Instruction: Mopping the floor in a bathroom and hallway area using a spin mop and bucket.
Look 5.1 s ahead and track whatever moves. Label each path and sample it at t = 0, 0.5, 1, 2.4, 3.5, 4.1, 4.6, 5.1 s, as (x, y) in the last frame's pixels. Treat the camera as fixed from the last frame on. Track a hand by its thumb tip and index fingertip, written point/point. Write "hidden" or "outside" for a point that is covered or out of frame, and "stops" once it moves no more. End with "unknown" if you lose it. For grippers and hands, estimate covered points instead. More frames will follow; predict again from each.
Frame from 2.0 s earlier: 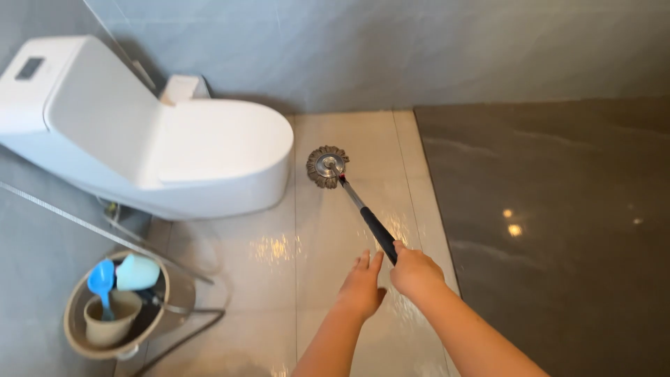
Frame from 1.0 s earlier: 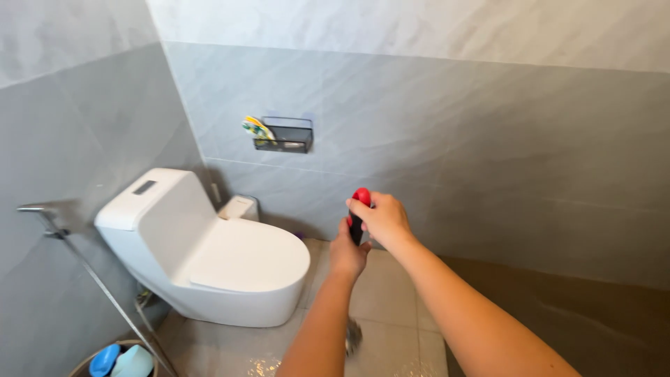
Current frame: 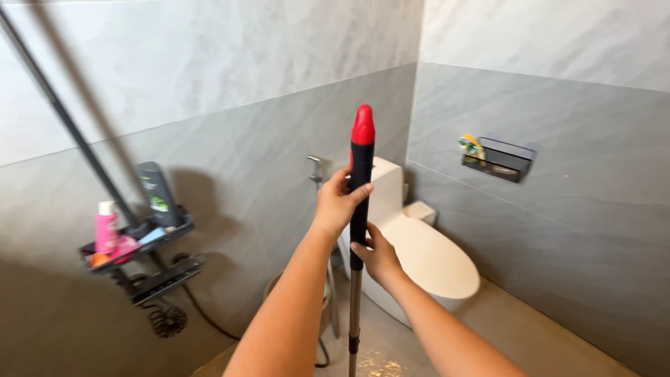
spin mop with red-tipped black and steel handle: (355, 314) (307, 257) (311, 205) (303, 159) (301, 176) (289, 185) (304, 211) (303, 228)
left hand: (369, 188)/(355, 168) (319, 220)/(311, 214) (312, 134)/(303, 139) (314, 202)/(310, 204) (308, 206)/(302, 197) (288, 212)/(289, 206) (315, 252)/(308, 241) (315, 260)/(291, 234)
right hand: (353, 245)/(363, 223) (306, 162)/(313, 142) (305, 226)/(311, 227) (294, 173)/(305, 172) (324, 192)/(316, 193) (283, 206)/(302, 193) (283, 159)/(292, 166) (282, 189)/(288, 194)

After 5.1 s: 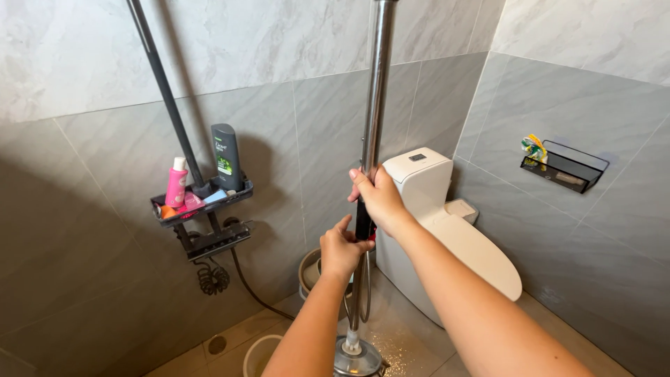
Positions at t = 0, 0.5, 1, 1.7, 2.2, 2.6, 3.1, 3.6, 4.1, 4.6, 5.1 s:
spin mop with red-tipped black and steel handle: (364, 213) (363, 204) (361, 166) (401, 68) (402, 75) (404, 90) (375, 186) (322, 222) (289, 263) (290, 288) (286, 291)
left hand: (372, 246)/(347, 217) (362, 232)/(348, 206) (372, 192)/(364, 180) (374, 274)/(353, 256) (382, 305)/(361, 278) (378, 287)/(358, 265) (396, 145)/(372, 131) (339, 185)/(330, 185) (293, 225)/(281, 206) (279, 232)/(266, 209) (288, 238)/(273, 223)
right hand: (352, 170)/(355, 176) (350, 218)/(361, 206) (360, 222)/(364, 216) (386, 123)/(384, 129) (388, 128)/(387, 133) (393, 141)/(387, 145) (369, 220)/(369, 215) (351, 209)/(352, 186) (272, 193)/(278, 187) (276, 255)/(278, 248) (278, 271)/(276, 262)

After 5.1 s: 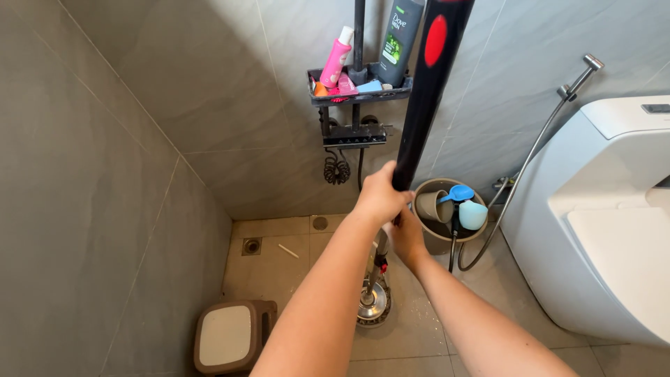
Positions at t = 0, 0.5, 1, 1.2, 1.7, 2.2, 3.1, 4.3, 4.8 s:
spin mop with red-tipped black and steel handle: (383, 246) (373, 263) (383, 270) (386, 268) (385, 270) (386, 273) (361, 262) (382, 292) (388, 286)
left hand: (413, 194)/(402, 169) (395, 222)/(387, 199) (409, 233)/(394, 210) (436, 195)/(421, 183) (432, 196)/(424, 192) (424, 165)/(420, 166) (394, 162)/(379, 134) (427, 138)/(412, 95) (434, 148)/(420, 112)
right hand: (383, 219)/(385, 209) (414, 198)/(407, 150) (406, 128)/(410, 134) (408, 134)/(413, 139) (406, 146)/(410, 147) (401, 94)/(406, 105) (373, 119)/(388, 80) (407, 78)/(434, 37) (413, 77)/(455, 34)

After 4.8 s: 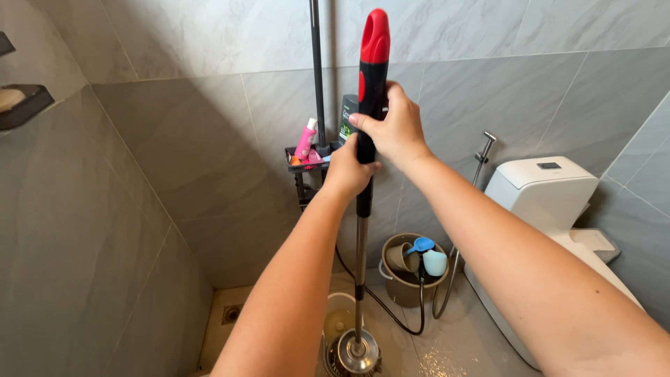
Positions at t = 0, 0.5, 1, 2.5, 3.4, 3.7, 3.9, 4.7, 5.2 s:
spin mop with red-tipped black and steel handle: (360, 272) (357, 273) (372, 282) (350, 293) (335, 286) (341, 256) (342, 231) (357, 235) (357, 275)
left hand: (379, 166)/(366, 142) (390, 187)/(379, 160) (404, 199)/(393, 174) (366, 222)/(351, 199) (358, 235)/(346, 234) (356, 226)/(350, 227) (354, 225)/(348, 230) (370, 234)/(359, 233) (347, 282)/(339, 273)
right hand: (352, 116)/(374, 90) (371, 144)/(394, 116) (387, 157)/(407, 131) (344, 191)/(357, 166) (325, 196)/(330, 191) (331, 201)/(333, 194) (331, 200)/(333, 193) (350, 207)/(349, 200) (347, 251)/(357, 242)

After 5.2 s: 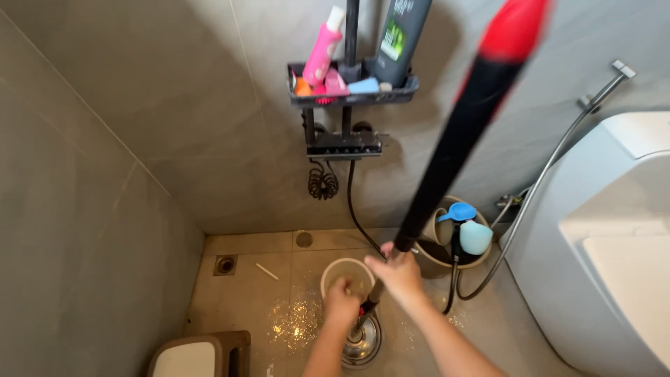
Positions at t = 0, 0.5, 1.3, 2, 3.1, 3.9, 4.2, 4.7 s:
spin mop with red-tipped black and steel handle: (377, 291) (367, 293) (377, 327) (358, 334) (371, 308) outside outside outside
left hand: (361, 296)/(349, 279) (353, 294)/(358, 309) (352, 282)/(351, 272) (426, 181)/(407, 159) (404, 258)/(395, 238) (446, 161)/(380, 110) (451, 230)/(408, 168) (444, 217)/(418, 188)
right hand: (367, 260)/(382, 246) (365, 260)/(362, 268) (365, 293)/(385, 270) (373, 180)/(374, 168) (364, 267)/(370, 265) (423, 103)/(437, 92) (451, 70)/(480, 12) (447, 65)/(474, 9)

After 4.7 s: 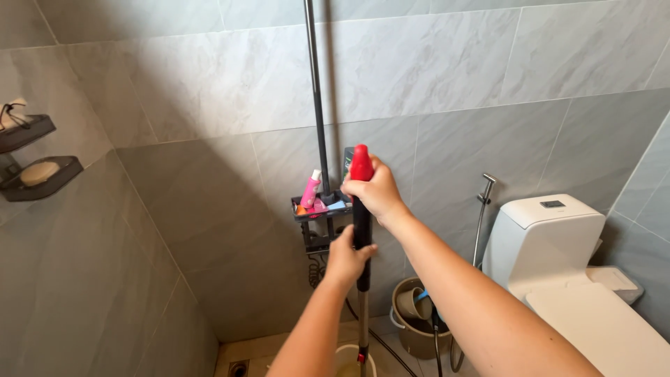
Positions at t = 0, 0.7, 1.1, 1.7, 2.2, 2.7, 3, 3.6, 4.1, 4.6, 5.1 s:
spin mop with red-tipped black and steel handle: (363, 330) (361, 286) (345, 236) (339, 160) (382, 75) (375, 65) (366, 70) (368, 82) (384, 98) (380, 131) (376, 159)
left hand: (375, 247)/(362, 235) (337, 196)/(317, 170) (355, 230)/(344, 225) (318, 186)/(308, 181) (374, 286)/(352, 260) (381, 226)/(368, 224) (373, 227)/(365, 221) (365, 291)/(350, 278) (370, 299)/(357, 266) (383, 259)/(368, 232) (344, 166)/(338, 168)
right hand: (346, 186)/(351, 170) (343, 219)/(349, 215) (348, 181)/(353, 159) (336, 189)/(340, 191) (371, 111)/(371, 123) (355, 121)/(365, 131) (351, 157)/(353, 166) (357, 153)/(359, 161) (370, 154)/(372, 162) (366, 163)/(367, 171) (364, 190)/(366, 199)

